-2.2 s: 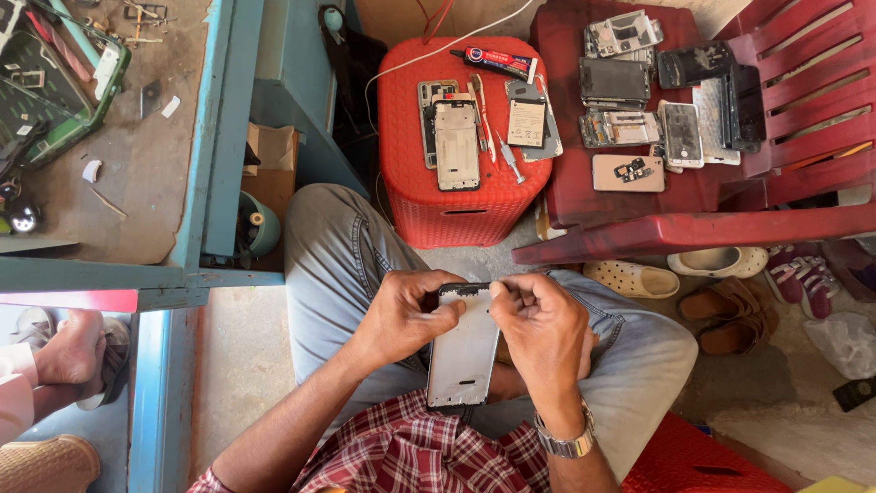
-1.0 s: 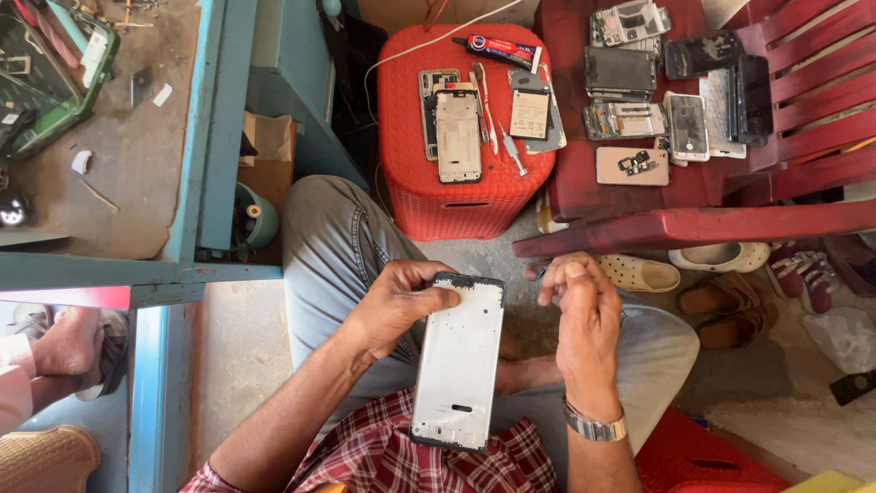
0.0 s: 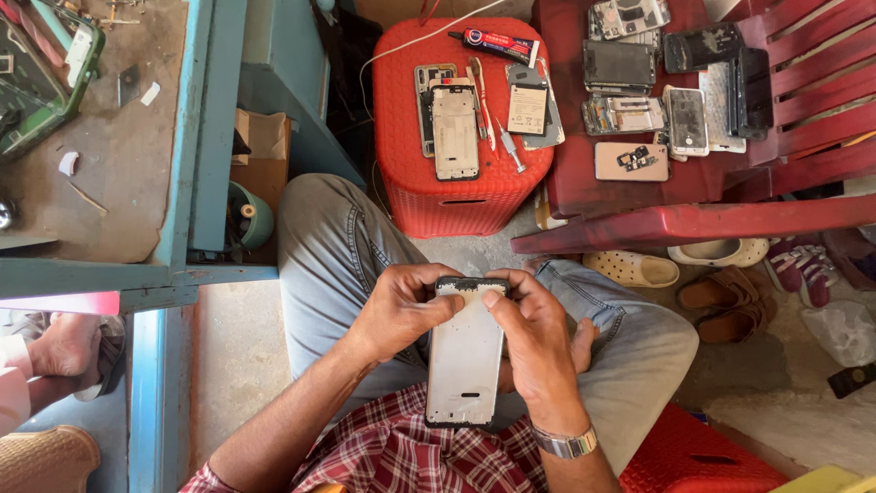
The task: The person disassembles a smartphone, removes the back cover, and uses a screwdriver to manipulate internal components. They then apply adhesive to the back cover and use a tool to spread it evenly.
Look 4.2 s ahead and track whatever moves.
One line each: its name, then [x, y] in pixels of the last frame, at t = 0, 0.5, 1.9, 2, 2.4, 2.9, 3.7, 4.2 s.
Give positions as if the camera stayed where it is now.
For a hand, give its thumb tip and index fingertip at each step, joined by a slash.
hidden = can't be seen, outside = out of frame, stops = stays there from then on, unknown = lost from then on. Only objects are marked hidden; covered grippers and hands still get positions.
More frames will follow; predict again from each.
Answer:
right hand: [489, 296]/[485, 279] [494, 292]/[492, 286] [490, 295]/[488, 297] [489, 295]/[488, 293] [487, 295]/[483, 290] [487, 296]/[486, 295] [488, 295]/[478, 288] [490, 294]/[480, 291]

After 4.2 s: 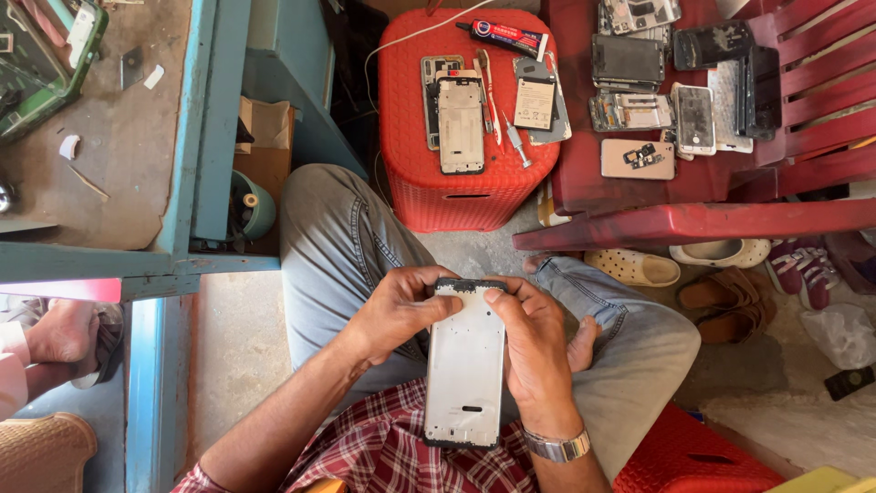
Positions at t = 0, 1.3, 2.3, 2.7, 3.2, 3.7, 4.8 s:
white phone panel with black edges: [465, 363] [468, 305] [456, 299] [453, 299] [452, 301] [448, 306] [463, 368]
slim metal blade tool: [483, 95] [483, 95] [487, 88] [494, 88] [485, 88] [490, 94] [533, 349]
left hand: [458, 304]/[470, 294] [464, 244]/[467, 237] [453, 241]/[459, 232] [452, 242]/[458, 235] [451, 242]/[458, 242] [447, 245]/[454, 244] [472, 305]/[480, 301]
right hand: [494, 292]/[484, 288] [502, 126]/[500, 118] [490, 116]/[500, 112] [500, 106]/[505, 100] [497, 105]/[497, 104] [486, 114]/[497, 113] [499, 331]/[501, 321]

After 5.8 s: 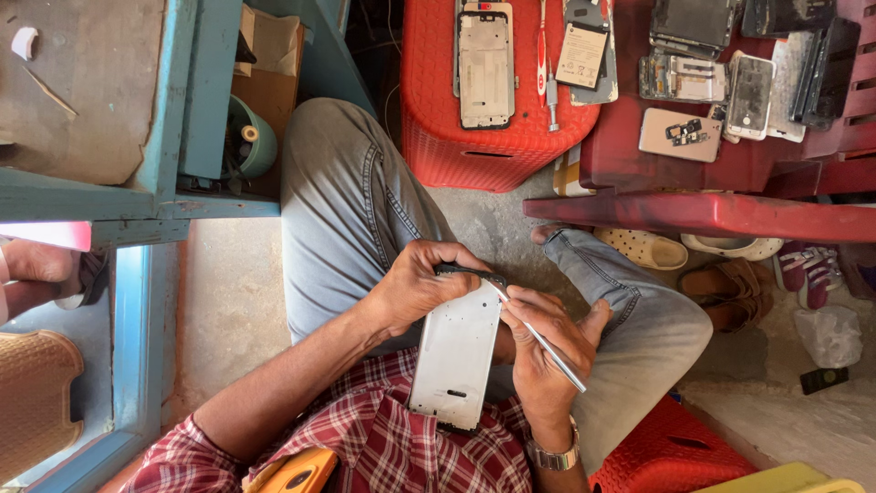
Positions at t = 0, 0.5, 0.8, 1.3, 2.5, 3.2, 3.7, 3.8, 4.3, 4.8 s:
white phone panel with black edges: [457, 351] [455, 351] [456, 350] [454, 351] [453, 351] [453, 351] [446, 332] [441, 321] [393, 264] [406, 246]
slim metal blade tool: [538, 338] [535, 340] [533, 339] [524, 345] [517, 348] [532, 347] [639, 241] [636, 197] [543, 78] [521, 48]
left hand: [477, 282]/[486, 280] [475, 283]/[484, 279] [476, 282]/[484, 278] [477, 281]/[484, 278] [478, 282]/[484, 280] [475, 280]/[483, 279] [454, 263]/[461, 257] [446, 249]/[453, 238] [394, 189]/[395, 170] [412, 169]/[409, 149]
right hand: [503, 311]/[509, 305] [499, 310]/[505, 304] [497, 312]/[503, 306] [497, 313]/[498, 310] [499, 315]/[493, 308] [497, 318]/[507, 309] [619, 233]/[614, 220] [613, 192]/[604, 184] [539, 93]/[551, 71] [522, 68]/[530, 57]

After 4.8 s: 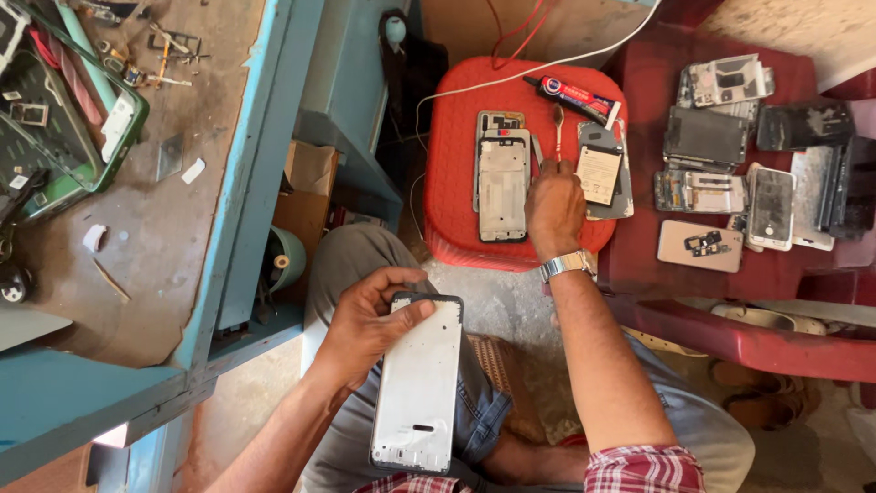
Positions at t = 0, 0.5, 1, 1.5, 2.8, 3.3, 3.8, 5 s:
white phone panel with black edges: [419, 383] [421, 388] [403, 377] [362, 364] [365, 363] [381, 410] [433, 451] [439, 464]
black and red adhesive tube: [579, 99] [579, 99] [579, 99] [568, 92] [546, 126] [487, 366] [505, 442] [526, 461]
small black tube cap: [531, 81] [531, 81] [531, 81] [531, 79] [525, 82] [444, 317] [471, 390] [419, 416]
left hand: [427, 307]/[425, 282] [429, 308]/[427, 284] [412, 308]/[407, 279] [366, 303]/[355, 272] [365, 298]/[353, 271] [375, 339]/[367, 307] [419, 406]/[426, 397] [422, 423]/[429, 412]
right hand: [538, 181]/[545, 172] [537, 177]/[546, 178] [537, 169]/[548, 169] [582, 109]/[588, 77] [542, 158]/[555, 130] [505, 391]/[488, 350] [520, 480]/[516, 442] [549, 482]/[546, 448]

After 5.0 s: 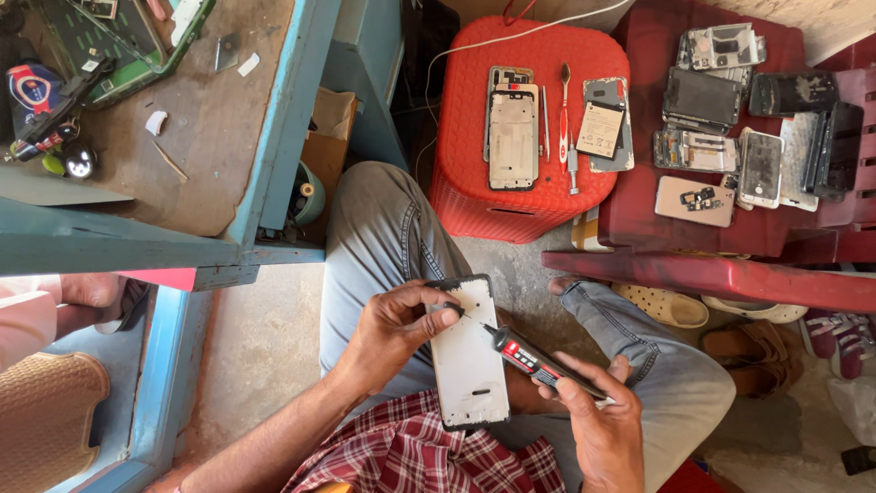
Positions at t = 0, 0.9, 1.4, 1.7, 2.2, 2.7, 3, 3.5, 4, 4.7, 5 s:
white phone panel with black edges: [467, 353] [473, 368] [475, 368] [474, 368] [471, 366] [469, 348] [470, 343] [470, 342] [467, 351] [466, 329] [461, 319]
black and red adhesive tube: [542, 367] [539, 348] [538, 348] [539, 349] [570, 347] [534, 366] [532, 363] [530, 363] [519, 353] [603, 135] [559, 79]
small black tube cap: [450, 308] [459, 322] [459, 325] [461, 327] [457, 325] [452, 307] [451, 305] [452, 307] [458, 313] [589, 80] [547, 39]
left hand: [452, 316]/[457, 311] [460, 331]/[461, 323] [463, 336]/[462, 325] [463, 337]/[462, 326] [459, 335]/[460, 328] [449, 313]/[461, 314] [449, 312]/[461, 310] [449, 312]/[461, 311] [457, 320]/[466, 319] [445, 300]/[448, 298] [435, 295]/[436, 292]
right hand: [564, 382]/[560, 358] [541, 367]/[557, 340] [540, 366]/[556, 339] [539, 366]/[556, 341] [598, 367]/[588, 343] [568, 378]/[598, 347] [567, 377]/[584, 347] [565, 373]/[555, 354] [549, 359]/[533, 344] [625, 137]/[615, 135] [563, 79]/[571, 73]

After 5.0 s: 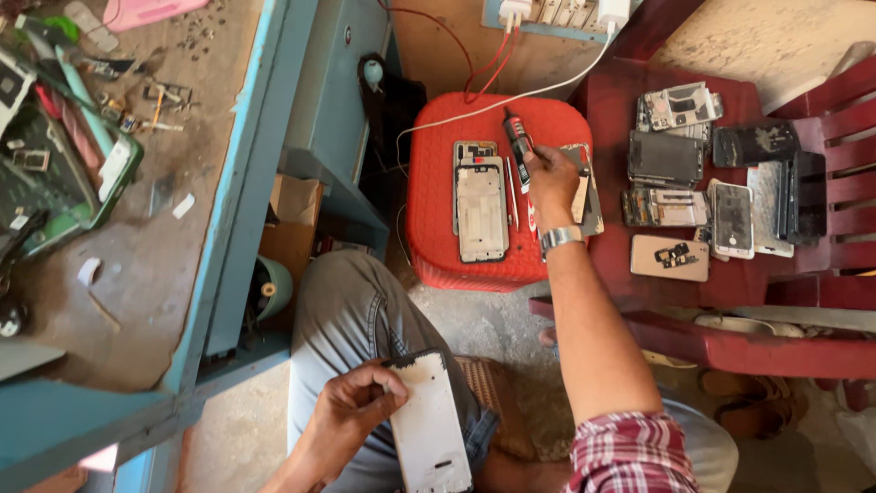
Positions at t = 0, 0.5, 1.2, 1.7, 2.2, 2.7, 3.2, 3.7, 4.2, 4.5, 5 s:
white phone panel with black edges: [428, 425] [430, 421] [423, 440] outside outside outside outside outside outside outside outside
slim metal blade tool: [512, 193] [510, 184] [555, 203] [529, 463] outside outside outside outside outside outside outside
left hand: [400, 399]/[401, 396] [400, 391]/[400, 391] [399, 404]/[397, 351] [417, 461]/[427, 407] [424, 488]/[435, 432] outside/[437, 435] outside/[438, 438] outside/[455, 436] outside/[510, 446] outside/[552, 474] outside/[561, 492]
right hand: [526, 151]/[534, 144] [510, 197]/[520, 199] [555, 217]/[553, 215] [518, 458]/[524, 438] outside/[502, 473] outside/[499, 478] outside/[499, 481] outside/[525, 485] outside outside outside

